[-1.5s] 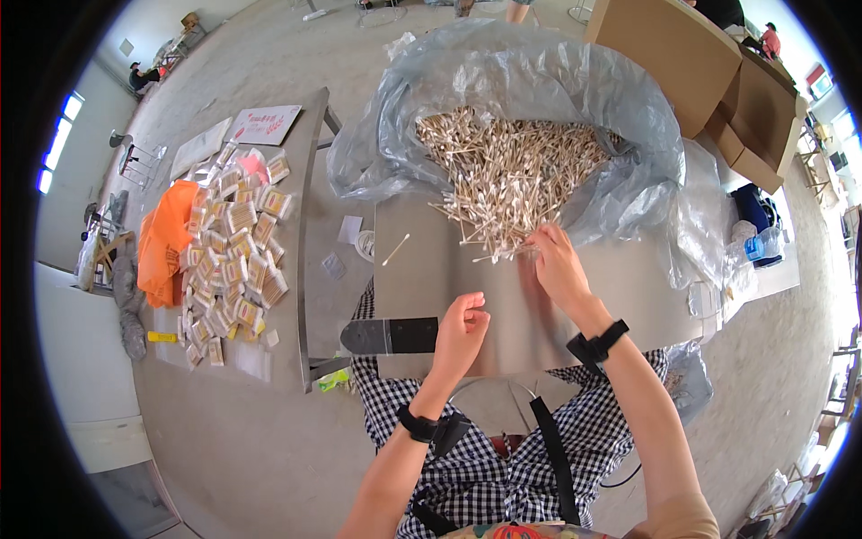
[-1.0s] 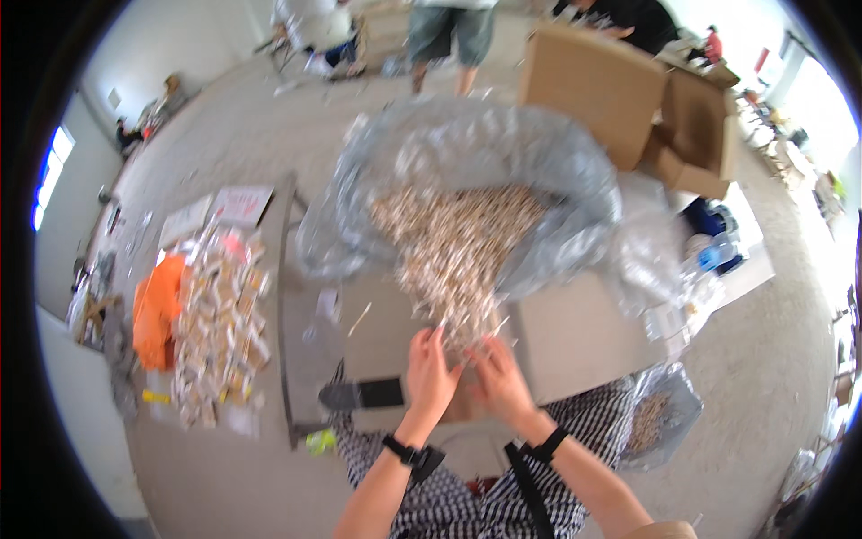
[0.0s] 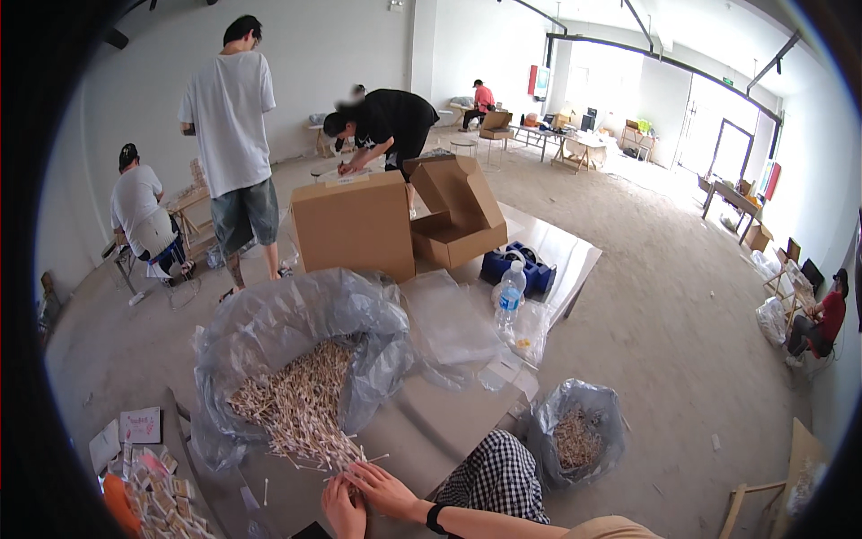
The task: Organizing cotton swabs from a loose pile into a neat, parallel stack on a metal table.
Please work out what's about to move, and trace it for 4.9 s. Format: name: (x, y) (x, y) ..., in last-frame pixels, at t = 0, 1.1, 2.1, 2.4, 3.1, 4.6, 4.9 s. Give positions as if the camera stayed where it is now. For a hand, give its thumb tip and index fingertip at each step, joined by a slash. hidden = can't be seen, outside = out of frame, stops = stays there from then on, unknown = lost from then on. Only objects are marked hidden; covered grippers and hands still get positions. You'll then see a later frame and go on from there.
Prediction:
large bunch of cotton swabs: hidden (363, 493) (369, 497) (372, 489) (372, 508) (357, 500) (360, 498)
left hand: (355, 492)/(345, 478) (365, 500)/(346, 485) (385, 517)/(355, 484) (369, 500)/(364, 493) (369, 520)/(365, 514) (364, 500)/(341, 480) (351, 495)/(358, 485)
right hand: (365, 492)/(347, 471) (379, 490)/(366, 483) (389, 486)/(376, 482) (389, 482)/(370, 474) (383, 477)/(376, 473) (384, 500)/(360, 490) (383, 502)/(361, 499)

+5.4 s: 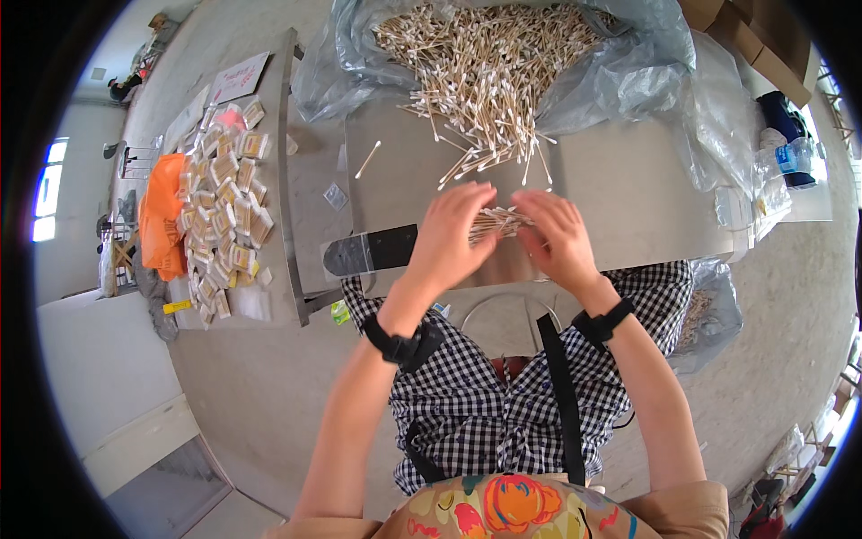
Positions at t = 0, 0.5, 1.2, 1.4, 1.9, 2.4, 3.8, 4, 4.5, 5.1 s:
large bunch of cotton swabs: (496, 222) (503, 224) (476, 222) (469, 223) (475, 223) stops
small bunch of cotton swabs: hidden (526, 223) (556, 171) (563, 174) stops
left hand: (490, 232)/(492, 190) (492, 244)/(493, 213) (479, 244)/(470, 210) (509, 237)/(475, 190) (520, 251)/(488, 200) (482, 233)/(460, 187) (469, 213)/(430, 176) (393, 202)/(390, 182) (420, 211)/(423, 187) (414, 190)/(421, 166)
right hand: (527, 232)/(516, 202) (538, 237)/(515, 194) (573, 177)/(573, 167) (533, 211)/(535, 192) (524, 209)/(527, 195) (528, 207)/(530, 199) (548, 201)/(550, 188) (555, 195)/(552, 181) (521, 200)/(524, 177) (533, 177)/(530, 157)

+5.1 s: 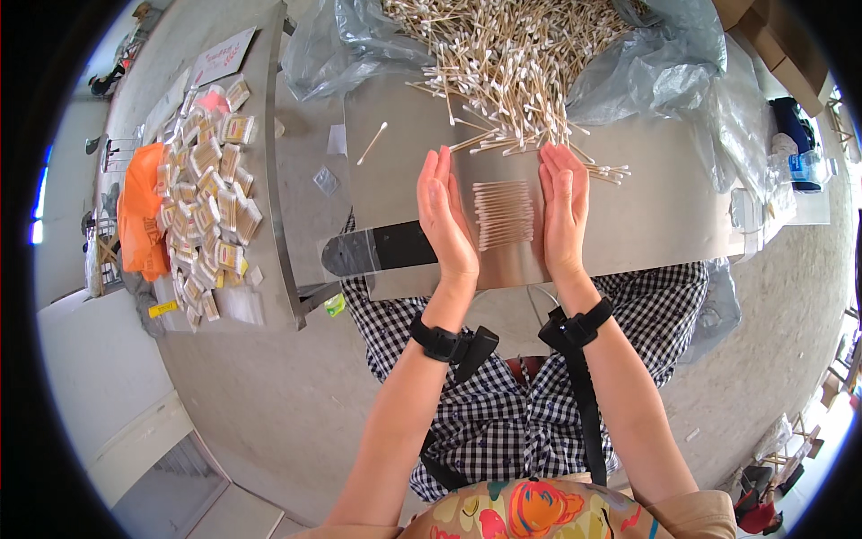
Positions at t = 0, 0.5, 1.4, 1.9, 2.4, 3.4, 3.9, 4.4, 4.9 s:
left hand: (432, 181)/(435, 152) (474, 205)/(456, 166) (524, 238)/(497, 180) (441, 197)/(442, 164) (426, 211)/(429, 171) (522, 267)/(495, 194) (530, 266)/(495, 195) (532, 261)/(497, 193) (535, 260)/(499, 193)
right hand: (564, 172)/(555, 148) (569, 189)/(558, 161) (554, 199)/(562, 175) (549, 192)/(547, 164) (567, 197)/(557, 164) (564, 221)/(553, 208) (550, 232)/(543, 235) (545, 239)/(541, 243) (544, 250)/(545, 243)

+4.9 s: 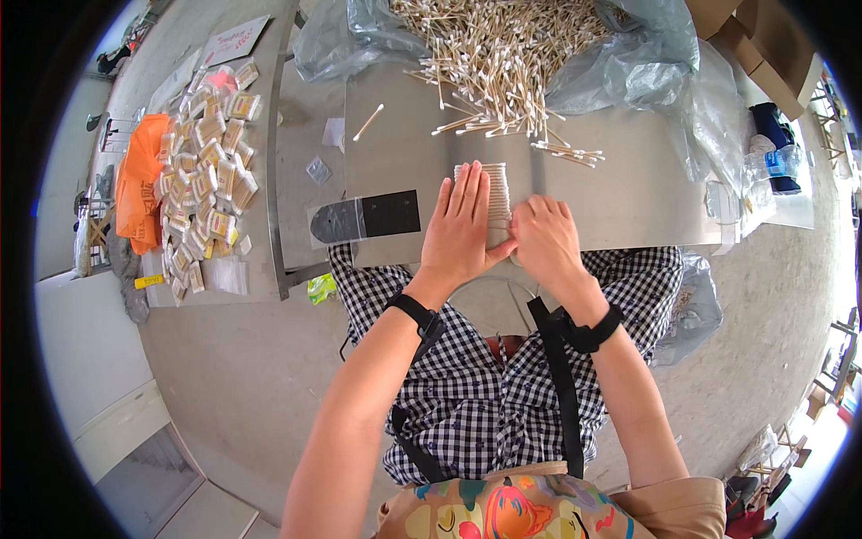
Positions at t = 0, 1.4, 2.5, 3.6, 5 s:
right hand: (521, 231)/(522, 224) (527, 214)/(520, 217) (525, 211)/(515, 205) (525, 210)/(512, 194) (505, 176)/(503, 170)

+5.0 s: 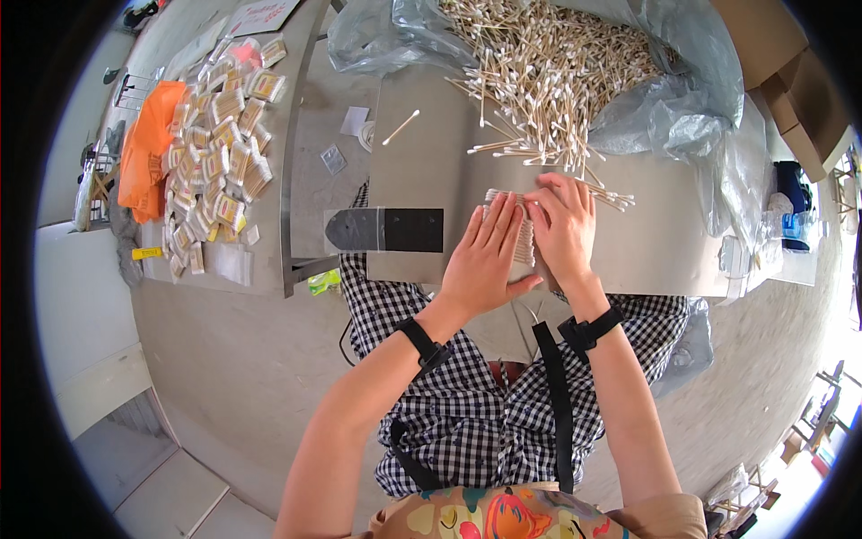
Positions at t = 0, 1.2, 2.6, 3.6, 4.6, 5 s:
large bunch of cotton swabs: (512, 226) (445, 231) stops
left hand: (538, 278)/(517, 208) (401, 202)/(419, 174) (380, 215)/(404, 183) (367, 217)/(386, 189) (411, 285)/(417, 278) (434, 271)/(437, 259)
right hand: (536, 204)/(535, 198) (458, 204)/(447, 164) (446, 201)/(444, 167) (454, 202)/(450, 167) (446, 203)/(437, 169) (454, 204)/(439, 167)

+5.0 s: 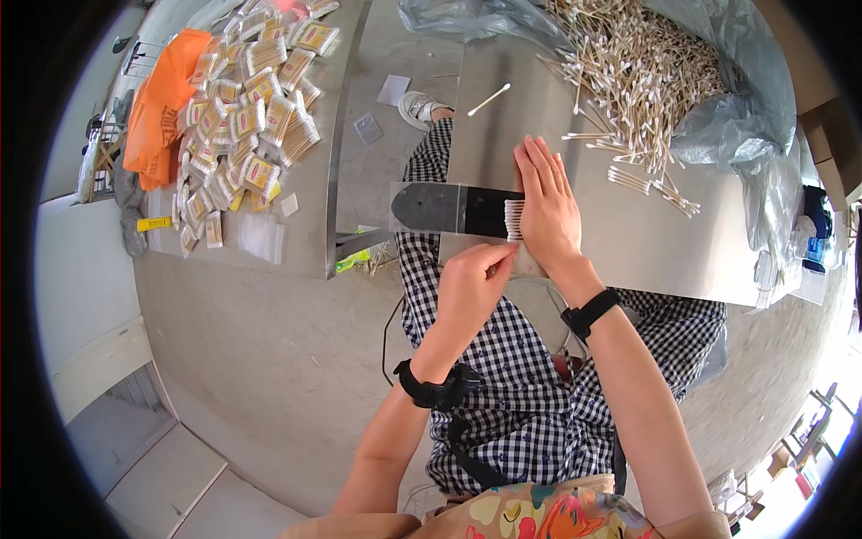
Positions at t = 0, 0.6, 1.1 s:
large bunch of cotton swabs: (519, 221) (490, 214) hidden
small clear plastic bag: (427, 208) (436, 208) (446, 209)
left hand: (508, 258)/(512, 245) (441, 243)/(452, 179) (450, 235)/(456, 186)
right hand: (533, 188)/(523, 148) (500, 179)/(496, 141) unknown

